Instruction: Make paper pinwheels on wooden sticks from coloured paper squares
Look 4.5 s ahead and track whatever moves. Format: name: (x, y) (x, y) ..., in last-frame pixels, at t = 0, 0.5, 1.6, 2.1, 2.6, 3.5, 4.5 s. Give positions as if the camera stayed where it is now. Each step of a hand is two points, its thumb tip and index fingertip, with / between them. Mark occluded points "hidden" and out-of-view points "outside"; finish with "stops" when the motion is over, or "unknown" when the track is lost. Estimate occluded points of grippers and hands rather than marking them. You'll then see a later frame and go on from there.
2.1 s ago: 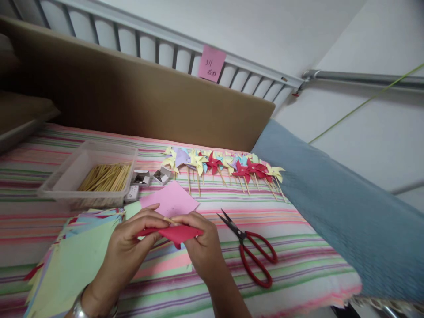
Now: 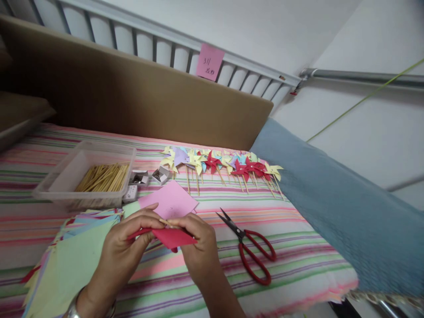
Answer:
red paper pinwheel on a wooden stick: (170, 237) (169, 238) (167, 236) (168, 236) (151, 213) (136, 204) (151, 192)
left hand: (158, 227)/(164, 229) (158, 227)/(162, 230) (157, 225)/(159, 229) (156, 225)/(158, 229) (146, 212)/(140, 214) (133, 201)/(128, 190) (130, 205)/(133, 201)
right hand: (177, 232)/(164, 224) (175, 235)/(162, 226) (174, 236)/(161, 225) (175, 235)/(161, 222) (179, 227)/(177, 229) (178, 234)/(177, 239) (188, 227)/(188, 232)

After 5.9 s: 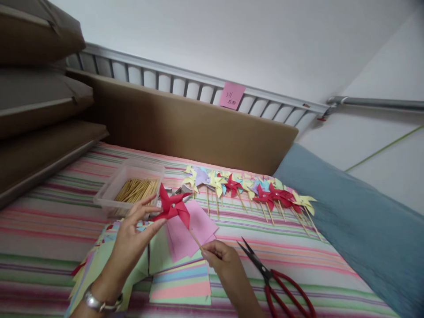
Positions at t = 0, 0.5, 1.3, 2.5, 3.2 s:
red paper pinwheel on a wooden stick: (173, 207) (172, 218) (175, 208) (170, 223) (172, 225)
left hand: (162, 217)/(160, 211) (159, 218)/(160, 213) (158, 213)/(154, 201) (163, 225)/(164, 215) (163, 229)/(163, 227)
right hand: (202, 251)/(202, 255) (210, 255)/(211, 260) (206, 249)/(205, 254) (210, 253)/(211, 259) (213, 253)/(213, 260)

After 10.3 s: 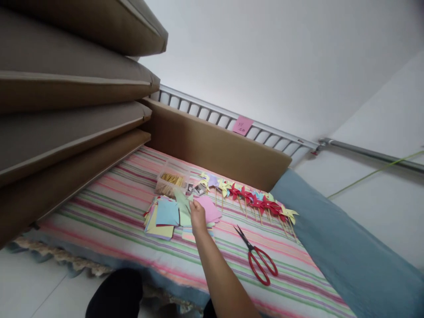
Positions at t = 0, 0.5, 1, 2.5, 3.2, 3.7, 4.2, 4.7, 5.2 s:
light green paper square: (182, 201) (207, 204) (202, 206) (205, 209) (190, 189) (183, 185) (187, 187) stops
red-handled scissors: (253, 252) (253, 252) (253, 252) (253, 252) (253, 256) (228, 243) (199, 227) stops
right hand: (188, 199)/(186, 203) (215, 206)/(212, 205) (213, 207)/(211, 210) (226, 214)/(223, 213) (253, 258)/(256, 251) unknown

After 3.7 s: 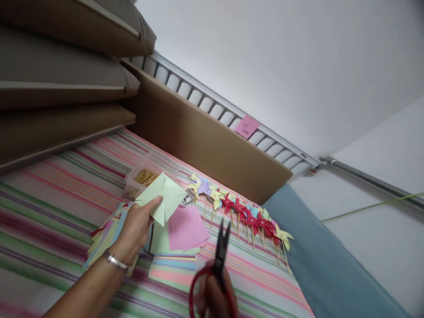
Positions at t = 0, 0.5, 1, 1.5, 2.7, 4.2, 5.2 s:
light green paper square: (163, 196) (169, 197) (172, 201) (170, 202) (174, 208) (200, 243) (177, 208)
red-handled scissors: (214, 284) (176, 264) (176, 269) (175, 269) (177, 269) (225, 256) (185, 275)
left hand: (165, 197)/(162, 190) (171, 198)/(168, 193) (174, 202)/(173, 199) (171, 201)/(171, 198) (176, 205)/(175, 204) (201, 238)/(201, 239) (178, 212)/(177, 208)

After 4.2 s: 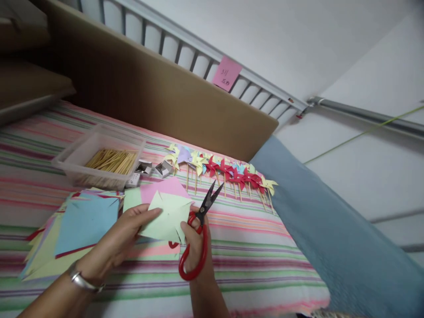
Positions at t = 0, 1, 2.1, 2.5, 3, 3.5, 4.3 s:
light green paper square: (168, 216) (132, 185) (134, 189) (137, 195) (169, 223) (146, 197) (132, 196)
red-handled scissors: (199, 221) (156, 252) (155, 251) (190, 228) (198, 220) (180, 230) (161, 253)
left hand: (165, 211)/(167, 213) (132, 190)/(134, 186) (135, 193)/(137, 188) (136, 199)/(137, 197) (165, 212)/(168, 213) (152, 200)/(152, 195) (136, 198)/(138, 194)
right hand: (184, 223)/(190, 210) (139, 256)/(140, 251) (138, 253)/(139, 253) (173, 234)/(178, 217) (184, 223)/(188, 213) (165, 231)/(168, 219) (147, 261)/(146, 254)

